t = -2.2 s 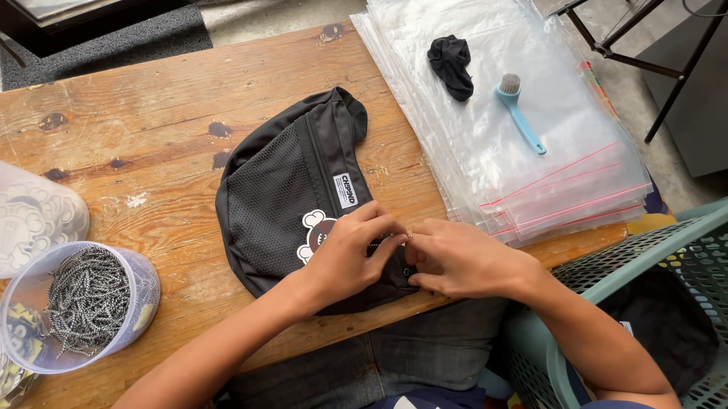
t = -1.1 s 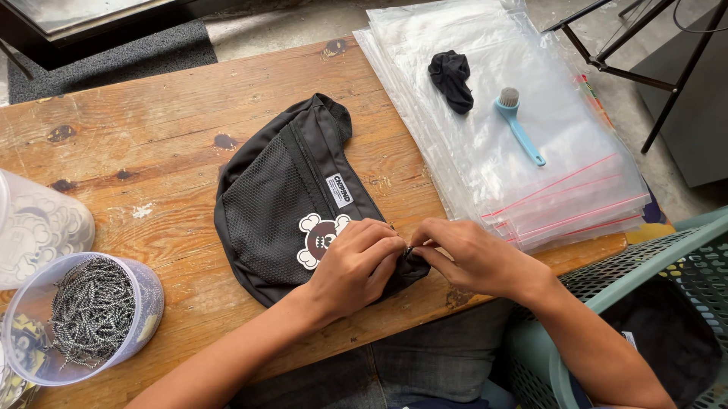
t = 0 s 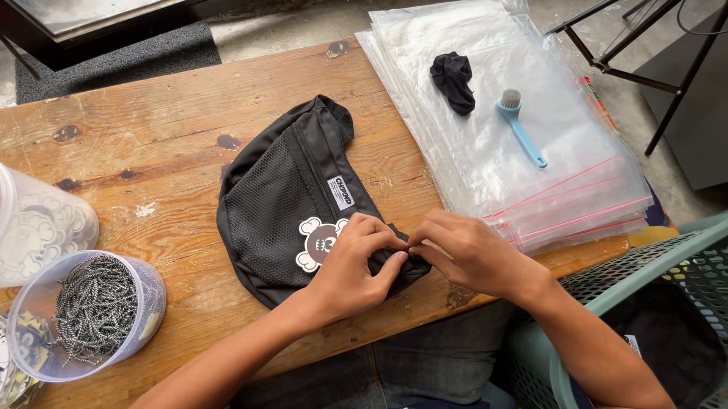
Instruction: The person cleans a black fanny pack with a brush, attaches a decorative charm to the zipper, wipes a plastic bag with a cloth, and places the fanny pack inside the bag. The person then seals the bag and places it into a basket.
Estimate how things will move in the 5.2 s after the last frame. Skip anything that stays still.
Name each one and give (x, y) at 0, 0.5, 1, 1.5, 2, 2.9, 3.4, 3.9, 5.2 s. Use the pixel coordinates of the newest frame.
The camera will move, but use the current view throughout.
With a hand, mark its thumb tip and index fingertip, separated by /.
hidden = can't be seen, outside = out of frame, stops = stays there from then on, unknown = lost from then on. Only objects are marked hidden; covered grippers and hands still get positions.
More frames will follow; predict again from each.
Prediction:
skull charm with ball chain: (323, 243) (324, 244) (324, 244) (324, 244) (323, 243) (342, 242) (344, 240) stops
left hand: (402, 254)/(406, 250) (401, 252)/(406, 247) (403, 252)/(405, 248) (404, 255)/(404, 252) (405, 255)/(410, 234) (379, 238)/(383, 234) (385, 239)/(384, 235) (383, 241)/(375, 232) (376, 238)/(376, 222)
right hand: (415, 244)/(416, 247) (412, 258)/(420, 260) (415, 253)/(420, 258) (412, 265)/(409, 265) (421, 258)/(428, 264) (398, 233)/(391, 221) (389, 235)/(385, 225) (392, 235)/(382, 234) (392, 238)/(385, 240)

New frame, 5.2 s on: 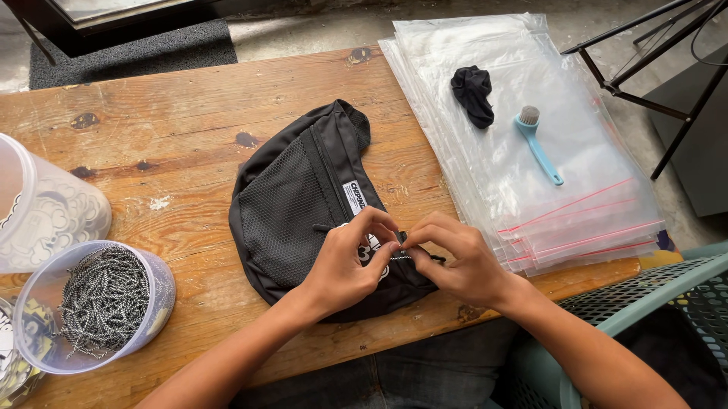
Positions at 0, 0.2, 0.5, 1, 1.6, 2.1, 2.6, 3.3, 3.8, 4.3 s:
left hand: (394, 246)/(396, 230) (396, 249)/(398, 234) (397, 257)/(396, 233) (398, 253)/(394, 234) (396, 246)/(397, 248) (390, 243)/(388, 251) (397, 244)/(401, 246) stops

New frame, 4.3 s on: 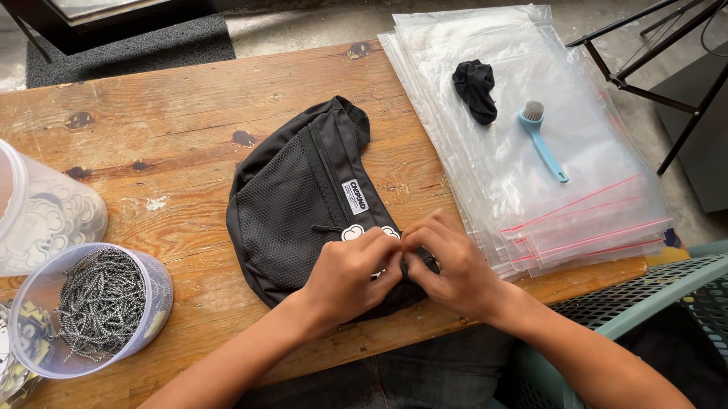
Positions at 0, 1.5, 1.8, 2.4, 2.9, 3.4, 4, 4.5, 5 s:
black fanny pack: (313, 210) (313, 209) (312, 208) (315, 213) (301, 214) (293, 209) (568, 270) outside (610, 394)
skull charm with ball chain: (371, 249) (372, 236) (370, 238) (368, 243) (333, 235) (293, 236) (501, 249) outside outside
left hand: (398, 253)/(399, 251) (387, 244)/(387, 245) (393, 235)/(396, 236) (379, 224)/(381, 215) (387, 342)/(390, 294) (288, 317)/(275, 314) (427, 251)/(430, 252) (619, 400)/(619, 373) (589, 291)/(615, 287)
right hand: (406, 250)/(406, 254) (407, 239)/(402, 242) (407, 238)/(402, 238) (392, 260)/(389, 229) (323, 234)/(327, 207) (322, 135)/(337, 117) (706, 304)/(721, 316) outside (676, 333)/(685, 321)

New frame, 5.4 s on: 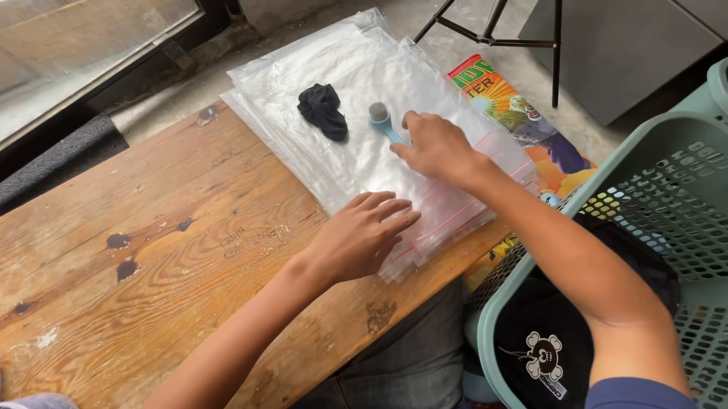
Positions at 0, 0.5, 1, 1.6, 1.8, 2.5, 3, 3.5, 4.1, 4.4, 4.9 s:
black cloth: (323, 111) (323, 111) (242, 176) (184, 202) (247, 255) (252, 398) (225, 307) (184, 184) (230, 143) (243, 206) (264, 123)
light blue brush: (390, 131) (412, 144) (373, 124) (379, 139) stops
clear zip plastic bag: (392, 159) (379, 169) (304, 243) (224, 281) (216, 262) (230, 259) (207, 270) stops
left hand: (399, 237)/(415, 217) (366, 229)/(372, 228) (234, 309)/(246, 302) (182, 368)/(180, 349) (198, 355)/(192, 339) (175, 324)/(175, 293) (232, 368)/(131, 296) (211, 364)/(124, 299) (228, 376)/(171, 291) (223, 365)/(167, 292) (221, 366)/(173, 295)
right hand: (399, 146)/(407, 128) (422, 159)/(433, 151) (393, 136)/(397, 123) (164, 225)/(152, 212) (229, 279)/(220, 261) (247, 408)/outside (171, 318)/(183, 318) (143, 202)/(133, 197) (211, 149)/(204, 146) (223, 222)/(206, 212) (249, 132)/(243, 132)

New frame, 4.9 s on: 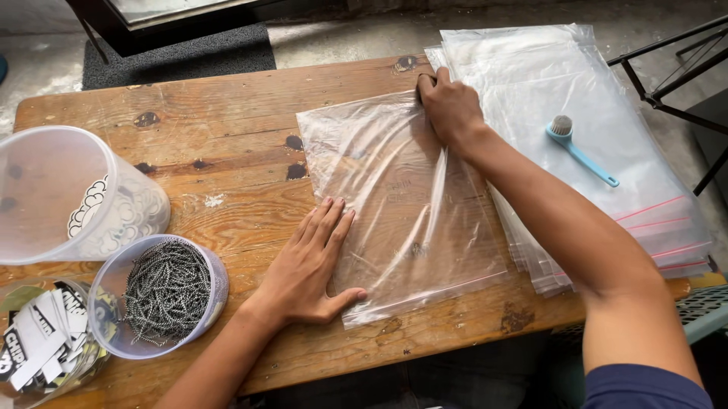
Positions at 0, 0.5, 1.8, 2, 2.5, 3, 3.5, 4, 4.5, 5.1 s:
black cloth: (424, 89) (404, 210) (527, 204) (520, 231) (473, 169) (337, 243) (343, 237) (315, 102) (360, 134) (388, 195)
clear zip plastic bag: (398, 204) (398, 204) (447, 256) (430, 175) (391, 196) (381, 197) stops
left hand: (370, 295)/(354, 212) (369, 302)/(367, 227) (360, 251)/(363, 250) (290, 151)/(318, 163) (322, 231)/(337, 191) (327, 220)/(339, 188) (371, 287)/(309, 188) (363, 289)/(322, 195) (371, 293)/(331, 191) (373, 297)/(343, 200)
right hand: (439, 93)/(433, 91) (424, 223)/(422, 215) (541, 185)/(529, 180) (601, 204)/(494, 207) (456, 172)/(479, 169) (348, 261)/(334, 255) (350, 240)/(343, 232) (315, 103)/(320, 100) (369, 136)/(366, 131) (390, 201)/(389, 195)

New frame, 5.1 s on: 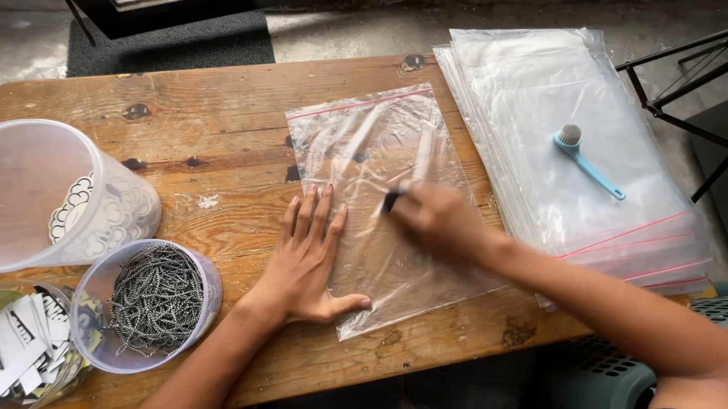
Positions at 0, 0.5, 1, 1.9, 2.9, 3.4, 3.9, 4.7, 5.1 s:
black cloth: (392, 201) (385, 273) (350, 272) (311, 93) (533, 173) (524, 114) stops
clear zip plastic bag: (387, 207) (387, 207) (387, 207) (387, 207) (404, 208) (428, 208) (395, 183) (393, 207) (395, 205)
left hand: (374, 308)/(346, 206) (363, 308)/(347, 215) (337, 243)/(349, 212) (353, 329)/(330, 205) (376, 310)/(382, 263) (363, 248)/(365, 236) (291, 167)/(276, 172) (392, 292)/(387, 290) (375, 292)/(372, 266)
right hand: (394, 208)/(393, 202) (388, 286)/(394, 285) (358, 292)/(356, 286) (319, 95)/(319, 85) (540, 161)/(542, 155) (557, 201)/(484, 166) (475, 198)/(475, 196) (417, 305)/(420, 286) (435, 266)/(433, 263)

